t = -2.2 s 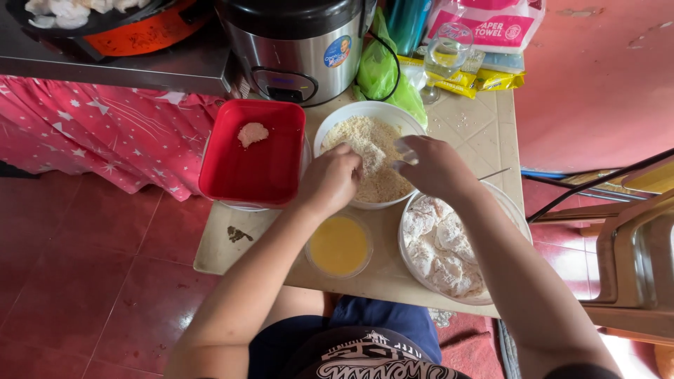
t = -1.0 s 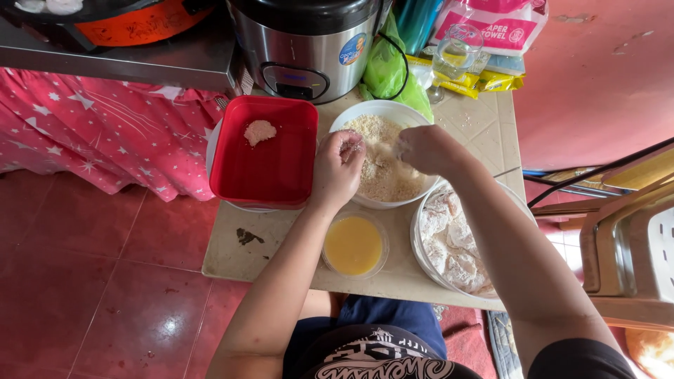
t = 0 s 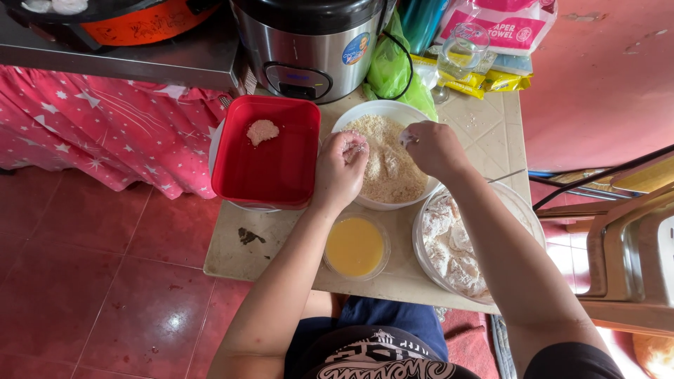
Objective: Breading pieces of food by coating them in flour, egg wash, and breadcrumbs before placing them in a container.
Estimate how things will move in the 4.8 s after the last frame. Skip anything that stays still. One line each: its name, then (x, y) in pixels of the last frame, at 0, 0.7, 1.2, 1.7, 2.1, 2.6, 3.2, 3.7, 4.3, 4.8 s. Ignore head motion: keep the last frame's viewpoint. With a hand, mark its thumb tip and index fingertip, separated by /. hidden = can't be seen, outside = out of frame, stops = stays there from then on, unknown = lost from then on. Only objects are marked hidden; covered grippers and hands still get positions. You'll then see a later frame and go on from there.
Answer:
left hand: (365, 147)/(362, 143) (383, 123)/(383, 127) (398, 125)/(404, 132) (376, 141)/(374, 146) (396, 103)/(396, 125) (386, 113)/(395, 133) (359, 103)/(373, 121) (353, 108)/(373, 120) (380, 160)/(380, 160) (374, 164)/(370, 161)
right hand: (409, 142)/(405, 134) (396, 163)/(395, 115) (367, 150)/(357, 128) (386, 154)/(376, 139) (364, 159)/(382, 131) (387, 146)/(387, 148) (391, 125)/(396, 100) (399, 117)/(399, 94) (387, 125)/(388, 104) (396, 158)/(401, 145)

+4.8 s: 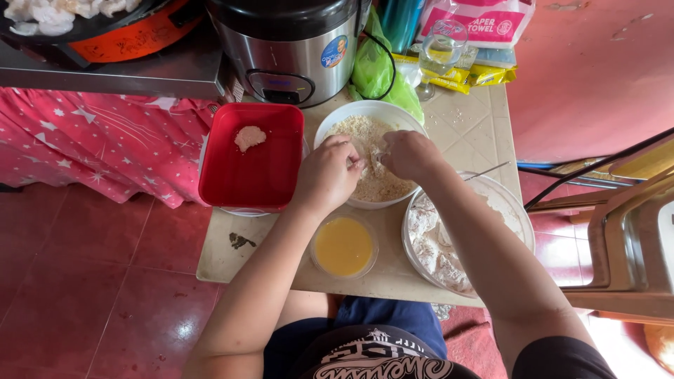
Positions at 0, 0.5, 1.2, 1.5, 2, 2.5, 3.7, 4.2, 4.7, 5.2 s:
slender chicken strip: hidden (378, 162) (379, 163) hidden hidden hidden (367, 133) (233, 138) (242, 149) (245, 150)
left hand: (359, 165)/(356, 162) (219, 174)/(224, 151) (219, 246)/(225, 234) (223, 243)/(229, 233) (230, 242)/(233, 233) (231, 240)/(236, 232) (235, 240)/(238, 232) (230, 240)/(236, 233) (229, 240)/(234, 234) (236, 241)/(239, 233)
right hand: (385, 157)/(390, 144) (385, 153)/(381, 135) (388, 169)/(383, 157) (396, 150)/(395, 137) (400, 159)/(392, 149) (401, 136)/(388, 125) (385, 130)/(384, 114) (245, 135)/(244, 132) (253, 133)/(248, 124) (340, 109)/(340, 98)

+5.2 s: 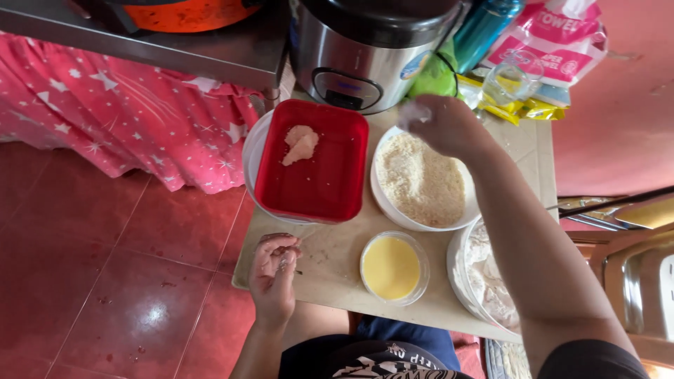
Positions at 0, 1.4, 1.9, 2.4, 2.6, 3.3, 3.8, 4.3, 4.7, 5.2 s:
rounded chicken piece: hidden (417, 174) (438, 164) (414, 185) (419, 173) (439, 167) (439, 154) (291, 145) (289, 166) (290, 166)
right hand: (408, 124)/(407, 113) (419, 188)/(410, 164) (435, 175)/(428, 151) (416, 200)/(415, 177) (428, 177)/(419, 167) (442, 171)/(437, 164) (450, 158)/(444, 144) (310, 144)/(300, 140) (300, 164)/(292, 150) (315, 153)/(299, 146)

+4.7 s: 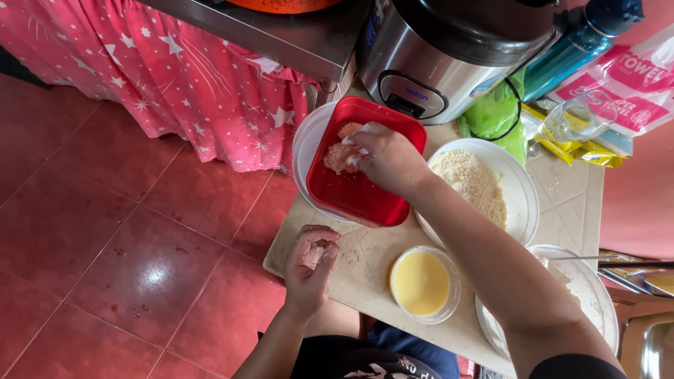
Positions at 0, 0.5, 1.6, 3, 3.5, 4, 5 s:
small chicken piece: hidden hidden hidden (533, 300) (533, 300) (535, 303) (591, 291)
right hand: (352, 159)/(346, 143) (369, 151)/(354, 140) (481, 201)/(477, 190) (560, 277)/(550, 266) (583, 317)/(574, 298) (544, 326)/(552, 312) (595, 296)/(610, 273)

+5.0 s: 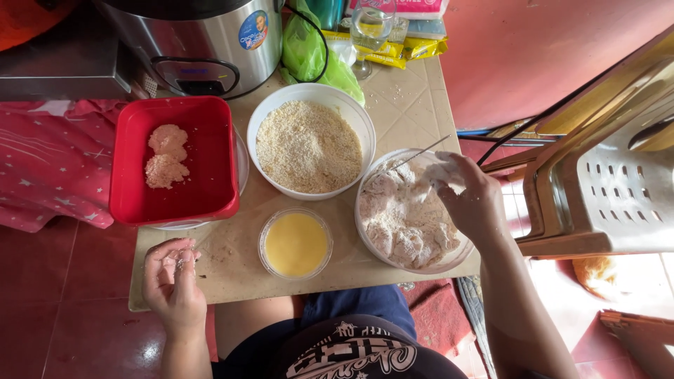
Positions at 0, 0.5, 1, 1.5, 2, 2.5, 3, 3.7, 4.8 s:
small chicken piece: (428, 181) (412, 207) (416, 200) (407, 196) (408, 202) (371, 206) (283, 253) (291, 252) (300, 259)
left hand: (185, 253)/(186, 244) (186, 253)/(186, 245) (186, 253)/(186, 245) (186, 253)/(186, 245) (185, 255)/(186, 247) (189, 254)/(187, 246) (186, 256)/(186, 249) (256, 255)/(252, 243) (301, 261)/(291, 255)
right hand: (438, 183)/(440, 156) (414, 217)/(412, 209) (424, 199)/(412, 186) (413, 202)/(401, 187) (432, 207)/(424, 191) (392, 215)/(381, 198) (298, 248)/(287, 244) (444, 220)/(437, 202) (431, 217)/(430, 197)

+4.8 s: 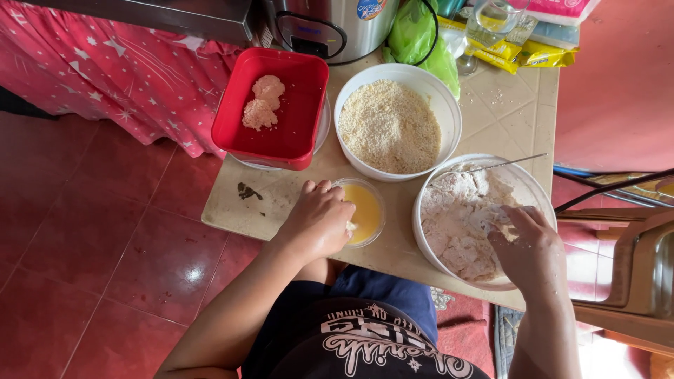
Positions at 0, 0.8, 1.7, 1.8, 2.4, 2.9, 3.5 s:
small chicken piece: (351, 226) (353, 222) (358, 213) (362, 201) stops
left hand: (350, 229)/(343, 221) (352, 225)/(351, 206) (351, 213)/(346, 215) (357, 203)/(350, 201) (351, 206)/(350, 198) (352, 201)/(352, 192) (350, 205)/(350, 199)

